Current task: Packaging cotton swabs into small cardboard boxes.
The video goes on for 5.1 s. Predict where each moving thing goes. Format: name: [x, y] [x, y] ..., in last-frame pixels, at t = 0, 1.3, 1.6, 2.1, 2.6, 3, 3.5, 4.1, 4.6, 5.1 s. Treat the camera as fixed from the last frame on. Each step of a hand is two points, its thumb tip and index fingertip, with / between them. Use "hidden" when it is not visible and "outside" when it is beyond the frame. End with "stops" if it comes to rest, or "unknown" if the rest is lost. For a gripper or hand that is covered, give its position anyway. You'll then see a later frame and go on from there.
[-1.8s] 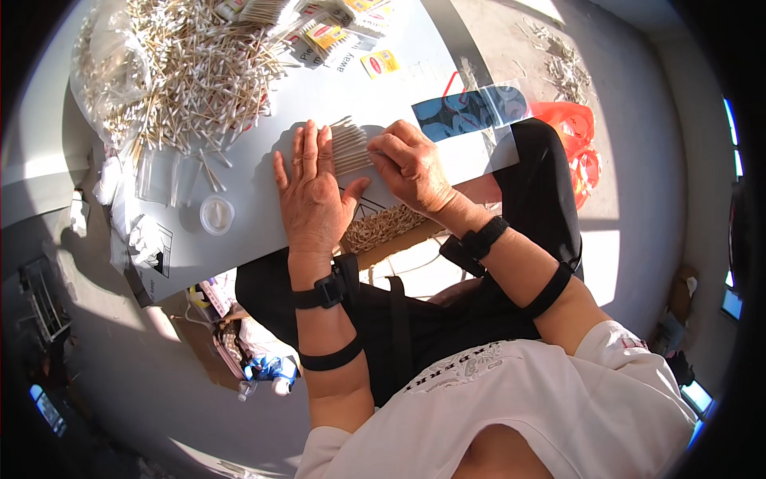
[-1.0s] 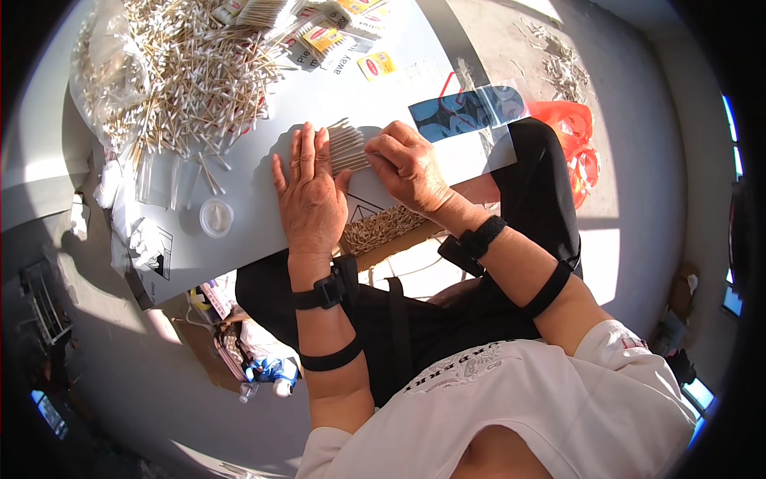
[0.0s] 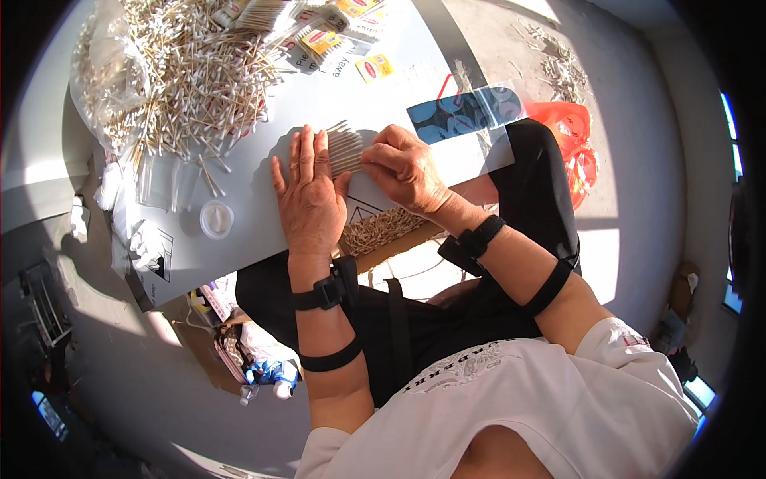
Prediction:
row of wooden cotton swabs: [343, 150] [343, 150] [343, 149] [343, 149] [343, 149] [344, 150] [340, 155] [357, 151] [439, 121] [437, 118]

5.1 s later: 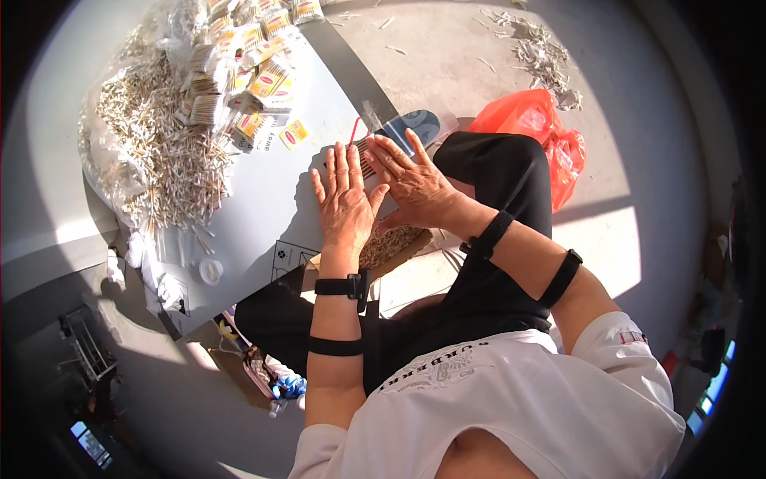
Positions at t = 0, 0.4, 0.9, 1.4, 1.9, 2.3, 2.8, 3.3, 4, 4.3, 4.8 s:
right hand: [383, 228]/[367, 152] [382, 129]/[374, 106] [374, 151]/[366, 141] [372, 151]/[366, 137] [377, 126]/[367, 115] [371, 132]/[360, 119] [379, 166]/[360, 132] [378, 177]/[361, 149] [384, 171]/[366, 146] [385, 151]/[386, 146] [385, 152]/[386, 143]

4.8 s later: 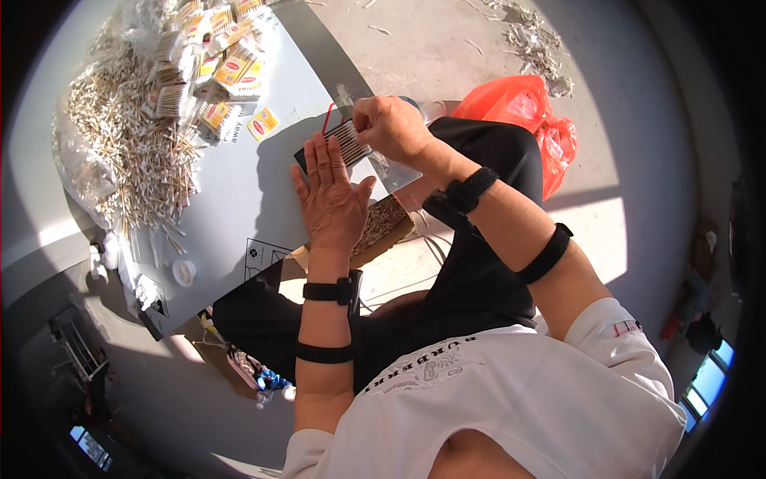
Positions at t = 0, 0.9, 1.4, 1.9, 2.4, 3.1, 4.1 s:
row of wooden cotton swabs: [346, 143] [344, 147] [344, 146] [348, 144] [350, 140] [362, 131] [381, 123]
small clear plastic bag: [404, 109] [404, 109] [404, 109] [404, 109] [396, 107] [373, 122] [396, 115]
right hand: [363, 138]/[365, 128] [354, 157]/[341, 134] [352, 158]/[341, 135] [356, 146]/[349, 131] [374, 133]/[381, 132] [376, 128]/[387, 126] [395, 106]/[394, 122]

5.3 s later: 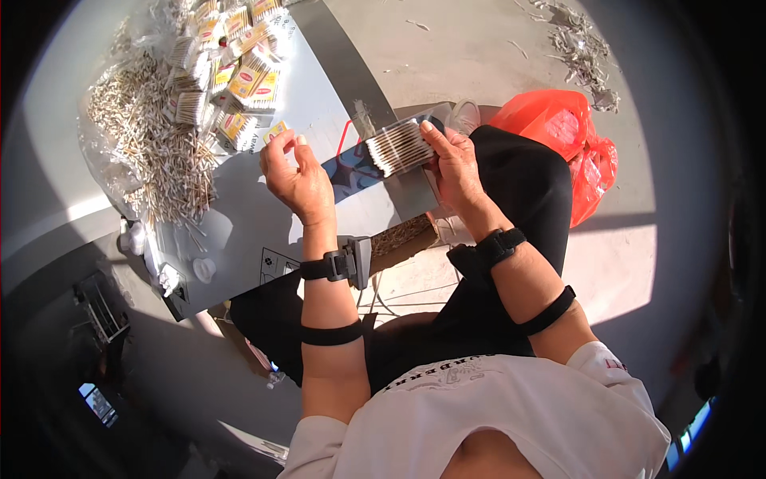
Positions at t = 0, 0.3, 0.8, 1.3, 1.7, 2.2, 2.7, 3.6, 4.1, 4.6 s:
yellow label card: [278, 132] [275, 133] [299, 123] [379, 94] [385, 121] [356, 159] [354, 154] [389, 145] stops
left hand: [302, 140]/[290, 130] [278, 139]/[270, 136] [320, 140]/[277, 125] [379, 123]/[353, 89] [368, 120]/[363, 122] [343, 161]/[344, 169] [335, 160]/[333, 168] [369, 148]/[362, 158] [421, 176]/[390, 125] [344, 162]/[317, 133]
right hand: [426, 122]/[420, 134] [426, 120]/[415, 130] [454, 91]/[448, 95] [375, 92]/[386, 94] [387, 119]/[388, 113] [405, 103]/[414, 111] [395, 131]/[397, 128] [394, 132]/[394, 128] [403, 119]/[402, 128] [409, 130]/[416, 141]

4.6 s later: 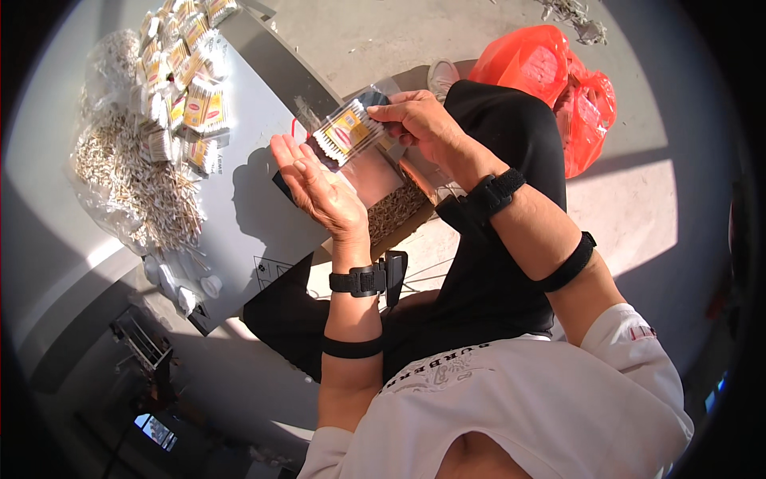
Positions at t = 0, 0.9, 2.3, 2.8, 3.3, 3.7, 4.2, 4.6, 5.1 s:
left hand: [297, 162]/[274, 137] [300, 147]/[285, 123] unknown
right hand: [367, 109]/[376, 118] [367, 110]/[392, 124] [376, 117]/[391, 127] [360, 95]/[366, 111] [360, 97]/[368, 114] [359, 106]/[364, 114] [393, 72]/[403, 57] [234, 209]/[232, 197] [243, 212]/[240, 207]

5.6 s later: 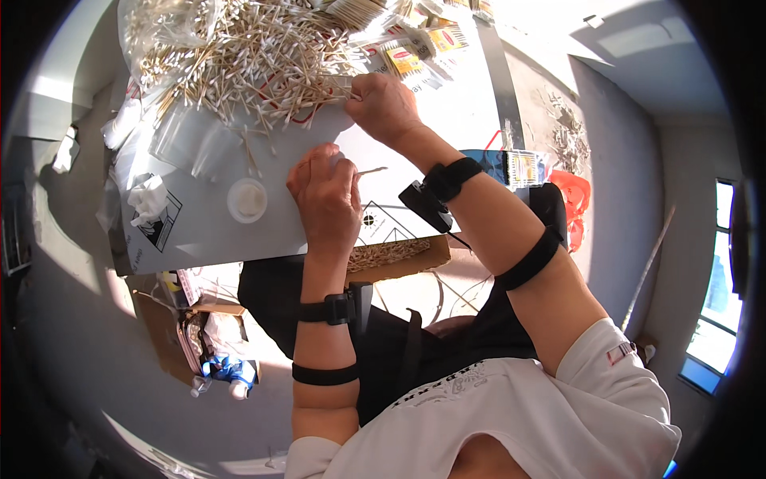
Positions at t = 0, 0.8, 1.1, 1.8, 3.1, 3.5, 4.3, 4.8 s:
small bunch of cotton swabs: [364, 172] [381, 175] [379, 175] stops
left hand: [356, 178]/[354, 166] [369, 184]/[365, 171] [368, 186]/[365, 168] [363, 189]/[355, 157] stops
right hand: [347, 106]/[361, 104] [364, 105]/[369, 102] [394, 152]/[395, 150] [402, 148]/[403, 146] [404, 133]/[413, 124] [418, 135]/[423, 136] [397, 139]/[405, 136] [390, 154]/[395, 147]

